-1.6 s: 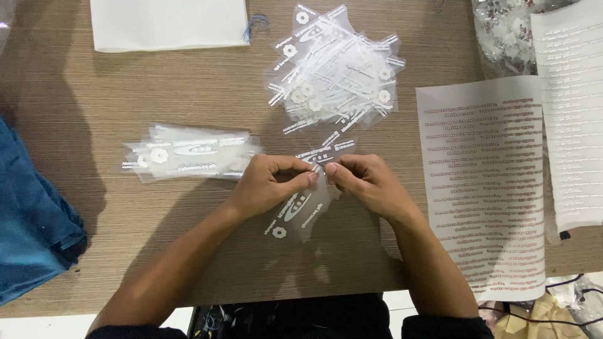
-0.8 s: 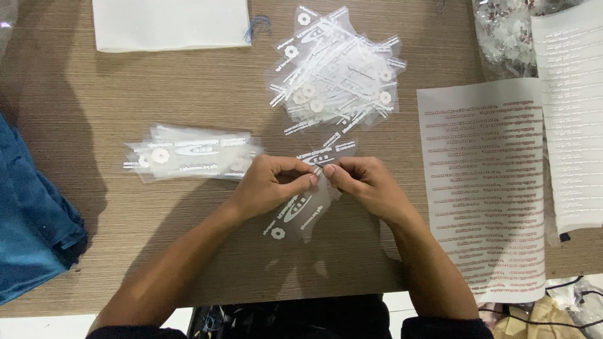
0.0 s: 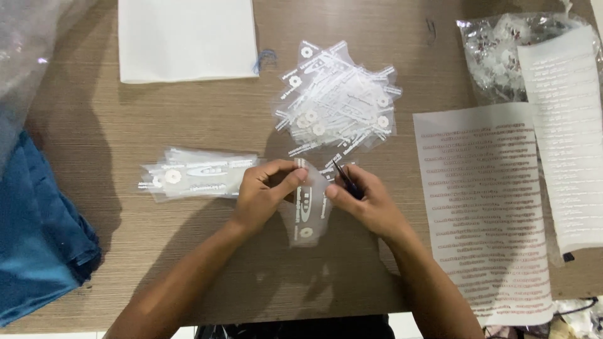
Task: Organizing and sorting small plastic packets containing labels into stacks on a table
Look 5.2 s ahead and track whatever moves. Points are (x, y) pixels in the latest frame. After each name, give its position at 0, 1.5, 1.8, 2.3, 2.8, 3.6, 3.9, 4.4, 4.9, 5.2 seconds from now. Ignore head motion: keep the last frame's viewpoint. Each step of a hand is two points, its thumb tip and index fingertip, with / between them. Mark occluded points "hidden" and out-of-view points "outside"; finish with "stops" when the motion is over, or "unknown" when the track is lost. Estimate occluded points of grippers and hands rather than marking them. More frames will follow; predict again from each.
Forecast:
clear printed label sheet: (306, 203) (305, 207) (302, 219) (300, 224) (302, 234) (304, 210) (305, 209) (303, 207) (304, 199) (304, 199)
black thread snips: (349, 183) (361, 177) (356, 183) (354, 186) (351, 193) (358, 186) (361, 180) stops
left hand: (308, 171)/(307, 168) (242, 153)/(306, 162) (297, 164)/(303, 163) (300, 165)/(306, 167) (321, 204)/(325, 204) (320, 195)/(327, 198) (322, 195)/(328, 195) (322, 186)/(326, 189) stops
right hand: (326, 191)/(336, 195) (333, 175)/(330, 175) (327, 184)/(326, 188) (324, 192)/(323, 195) (322, 202)/(324, 195) (330, 186)/(332, 187) (331, 181)/(331, 174) (332, 177)/(331, 172) (335, 182)/(338, 175) (333, 182)/(337, 175)

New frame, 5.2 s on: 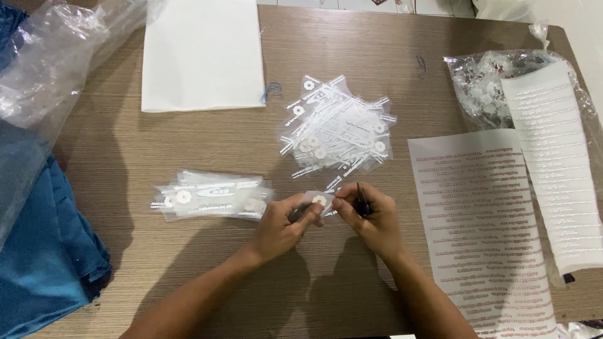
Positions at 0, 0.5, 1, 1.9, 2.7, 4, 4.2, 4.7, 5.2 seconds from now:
clear printed label sheet: (305, 218) (304, 216) (305, 217) (303, 210) (303, 209) (306, 216) (305, 224) (309, 234) (310, 235)
black thread snips: (361, 202) (359, 202) (360, 203) (347, 195) (338, 198) stops
left hand: (325, 207)/(324, 210) (325, 208)/(320, 218) (326, 209)/(316, 221) (320, 204)/(313, 216) (320, 201)/(315, 214) (323, 211)/(318, 221) (326, 216)/(321, 221) stops
right hand: (333, 202)/(337, 196) (334, 197)/(334, 199) (336, 199)/(338, 201) (348, 189)/(339, 207) (338, 194)/(343, 222) (336, 199)/(343, 222) stops

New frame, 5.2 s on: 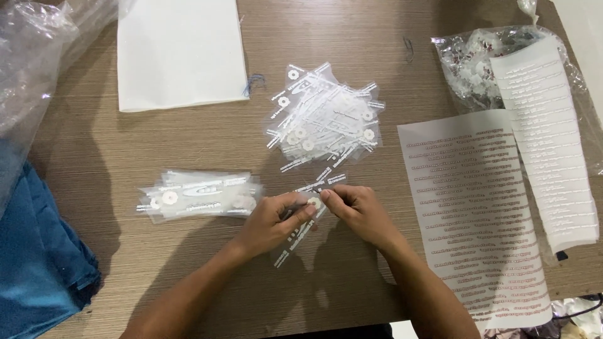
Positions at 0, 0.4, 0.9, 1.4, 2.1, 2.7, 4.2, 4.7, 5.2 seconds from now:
clear printed label sheet: (299, 229) (297, 225) (297, 226) (341, 143) hidden hidden hidden hidden hidden
clear printed label sheet: hidden (312, 193) (312, 193) (312, 193) (316, 200) (313, 202) (312, 195) (305, 185) (316, 217)
black thread snips: (326, 193) (358, 176) (344, 199) (404, 153) (356, 187) (357, 186) (354, 193) (374, 181) (336, 198)
left hand: (315, 209)/(313, 216) (316, 206)/(317, 213) (316, 205)/(316, 210) (300, 191)/(303, 192) (311, 226)/(309, 204) (307, 212)/(294, 180) (316, 226)/(308, 171) (311, 214)/(299, 170) (289, 204)/(292, 178)
right hand: (324, 192)/(334, 214) (344, 173)/(337, 175) (319, 199)/(321, 203) (380, 145)/(377, 148) (339, 188)/(334, 175) (341, 189)/(333, 172) (337, 203)/(329, 182) (343, 172)/(342, 168) (320, 192)/(312, 171)

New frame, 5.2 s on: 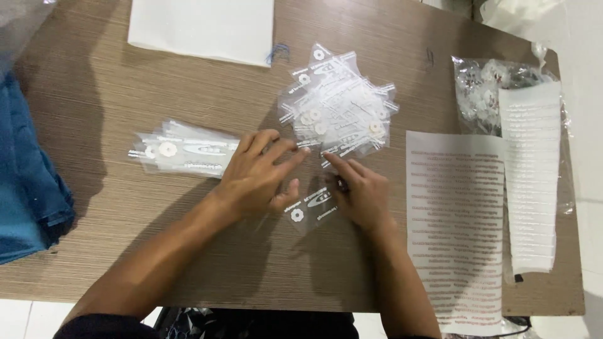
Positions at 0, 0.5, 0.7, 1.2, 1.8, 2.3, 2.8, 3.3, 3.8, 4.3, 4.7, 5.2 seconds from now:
clear printed label sheet: (318, 200) (319, 200) (319, 200) (324, 190) (366, 120) (347, 113) (347, 107) hidden hidden hidden hidden hidden
black thread snips: (341, 185) (336, 186) (371, 176) (362, 190) (397, 148) (384, 127) (360, 186) hidden hidden hidden hidden (327, 201)
stack of clear label sheets: (193, 151) (193, 151) (193, 151) (193, 151) (193, 151) (193, 151) (193, 151) (203, 158) (203, 154) (207, 153) (230, 166) (236, 193)
left hand: (298, 181)/(305, 156) (280, 175)/(302, 150) (288, 191)/(307, 173) (312, 200)/(320, 173) (305, 201)/(307, 176) (313, 222)/(309, 191) (304, 207)/(313, 191) (240, 194)/(246, 141) (232, 196)/(241, 143) (244, 180)/(252, 132) (277, 197)/(279, 147) (274, 195)/(285, 164)
right hand: (327, 177)/(324, 153) (330, 189)/(315, 163) (363, 172)/(353, 154) (343, 198)/(340, 179) (377, 135)/(386, 136) (368, 119)/(375, 121) (349, 182)/(345, 164) (323, 244)/(316, 240) (307, 237)/(297, 214) (340, 292)/(340, 277) (334, 247)/(331, 233) (307, 197)/(312, 189)

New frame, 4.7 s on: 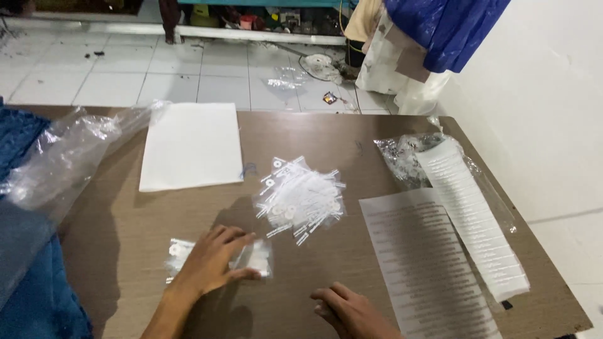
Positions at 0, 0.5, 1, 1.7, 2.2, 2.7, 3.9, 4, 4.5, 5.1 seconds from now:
black thread snips: hidden (301, 268) (292, 278) (296, 266) (300, 266) (310, 255) (312, 265) (314, 264) (324, 259) (318, 272)
stack of clear label sheets: (220, 261) (227, 282) (243, 294) (251, 284) (244, 285) (247, 293) (274, 289) (275, 289) (277, 293) (272, 281)
left hand: (260, 276)/(256, 235) (258, 275)/(263, 246) (274, 249)/(279, 226) (265, 272)/(266, 250) (255, 276)/(259, 257) (262, 252)/(271, 250) (261, 247)/(277, 260) (262, 247)/(278, 260) (275, 246)/(296, 254) (282, 247)/(290, 254)
right hand: (317, 308)/(314, 298) (283, 268)/(287, 261) (282, 283)/(278, 259) (282, 264)/(288, 265) (283, 265)/(293, 266) (289, 259)/(288, 246) (298, 252)/(294, 243) (297, 252)/(294, 244) (308, 252)/(309, 247) (293, 269)/(296, 265)

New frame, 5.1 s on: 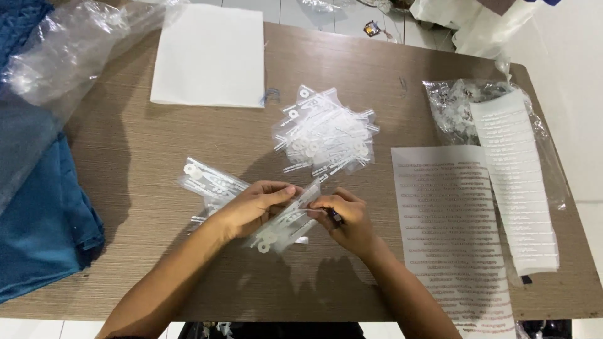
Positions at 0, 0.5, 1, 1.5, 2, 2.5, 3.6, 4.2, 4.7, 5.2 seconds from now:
black thread snips: (334, 218) (341, 222) (350, 190) (345, 194) (324, 204) (322, 203) (320, 203) (330, 210) (340, 199) (346, 194)
stack of clear label sheets: (285, 219) (275, 226) (268, 206) stops
clear printed label sheet: hidden (306, 242) (311, 210) (295, 222) (290, 223) (289, 224) (289, 227) (297, 214) (287, 179) (289, 184)
left hand: (299, 185)/(306, 194) (293, 198)/(297, 193) (282, 184)/(297, 177) (306, 208)/(308, 205) (304, 202)/(307, 202) (305, 207)/(307, 204) (306, 210)/(308, 209) (301, 188)/(302, 188) (301, 188)/(295, 180) (312, 211)/(311, 205)
right hand: (308, 210)/(312, 206) (314, 234)/(316, 228) (322, 195)/(325, 196) (317, 195)/(318, 198) (325, 192)/(319, 215) (319, 199)/(322, 221) (319, 200)/(323, 222) (304, 218)/(313, 223) (312, 207)/(316, 204) (314, 194)/(317, 188)

